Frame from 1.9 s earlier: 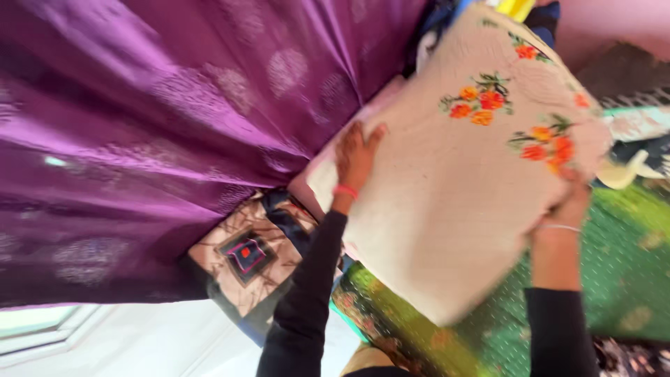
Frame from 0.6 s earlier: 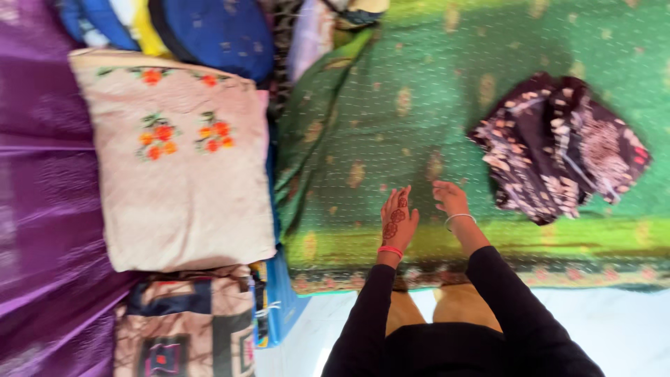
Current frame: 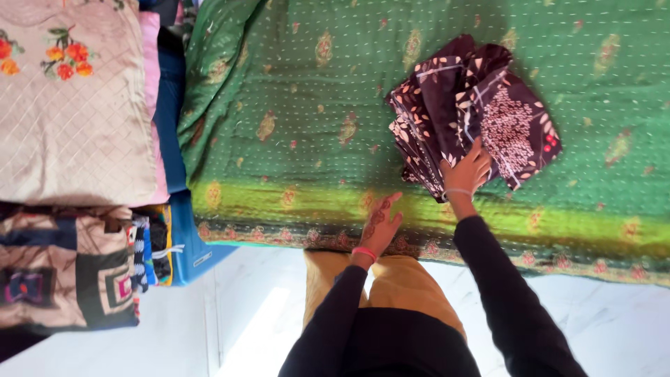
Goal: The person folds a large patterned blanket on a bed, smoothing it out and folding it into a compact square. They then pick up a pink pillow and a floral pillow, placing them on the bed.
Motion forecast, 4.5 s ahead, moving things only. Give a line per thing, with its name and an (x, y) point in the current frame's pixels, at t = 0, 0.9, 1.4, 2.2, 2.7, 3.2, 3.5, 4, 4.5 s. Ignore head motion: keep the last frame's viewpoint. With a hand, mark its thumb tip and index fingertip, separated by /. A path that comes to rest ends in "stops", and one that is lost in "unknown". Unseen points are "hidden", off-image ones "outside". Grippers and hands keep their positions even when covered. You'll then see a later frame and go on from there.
maroon leaf-print cloth: (500, 117) (470, 186) (259, 215) (39, 203) stops
maroon leaf-print cloth: (419, 136) (419, 136) (419, 136) (419, 136) (419, 136) (419, 136) (523, 179) (475, 153) (317, 246)
left hand: (400, 214)/(398, 193) (392, 208)/(384, 196) (265, 213)/(257, 209) (271, 244)/(275, 228) (378, 276)/(381, 261) (430, 266)/(430, 254) (443, 234)/(438, 223) (408, 226)/(409, 221) (285, 277)/(280, 250)
right hand: (441, 164)/(477, 141) (486, 208)/(477, 211) (337, 206)/(339, 186) (287, 236)/(278, 220) (427, 261)/(427, 252) (468, 249)/(495, 235) (462, 217)/(501, 185) (487, 174)/(488, 176) (376, 179)/(378, 176)

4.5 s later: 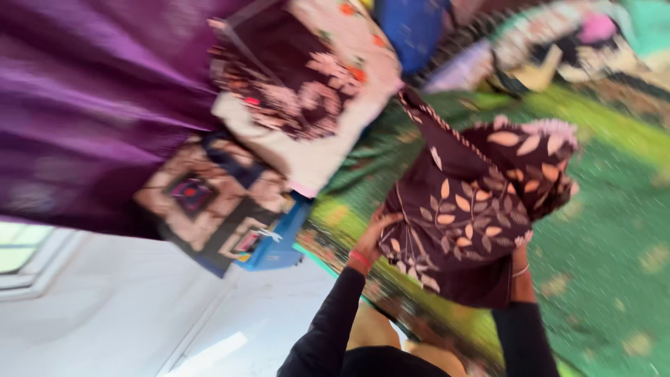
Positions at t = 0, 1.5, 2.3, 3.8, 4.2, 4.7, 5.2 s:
maroon leaf-print cloth: (476, 204) (292, 176) stops
left hand: (398, 216)/(399, 202) outside outside unknown
right hand: (501, 223)/(503, 224) outside outside unknown

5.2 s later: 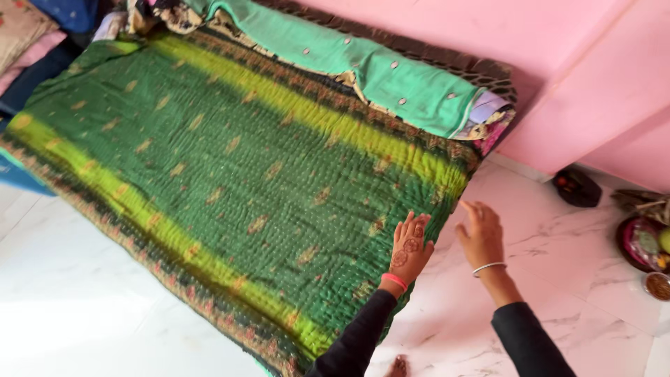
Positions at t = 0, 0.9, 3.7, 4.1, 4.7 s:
mint green and floral blanket: (351, 61) (351, 61) (392, 85) (382, 72) (379, 53)
left hand: (429, 243)/(426, 217) (438, 138)/(430, 123) (381, 103)/(378, 104) (387, 98)/(382, 98) (347, 87)/(340, 79)
right hand: (457, 225)/(462, 201) (449, 133)/(448, 118) unknown

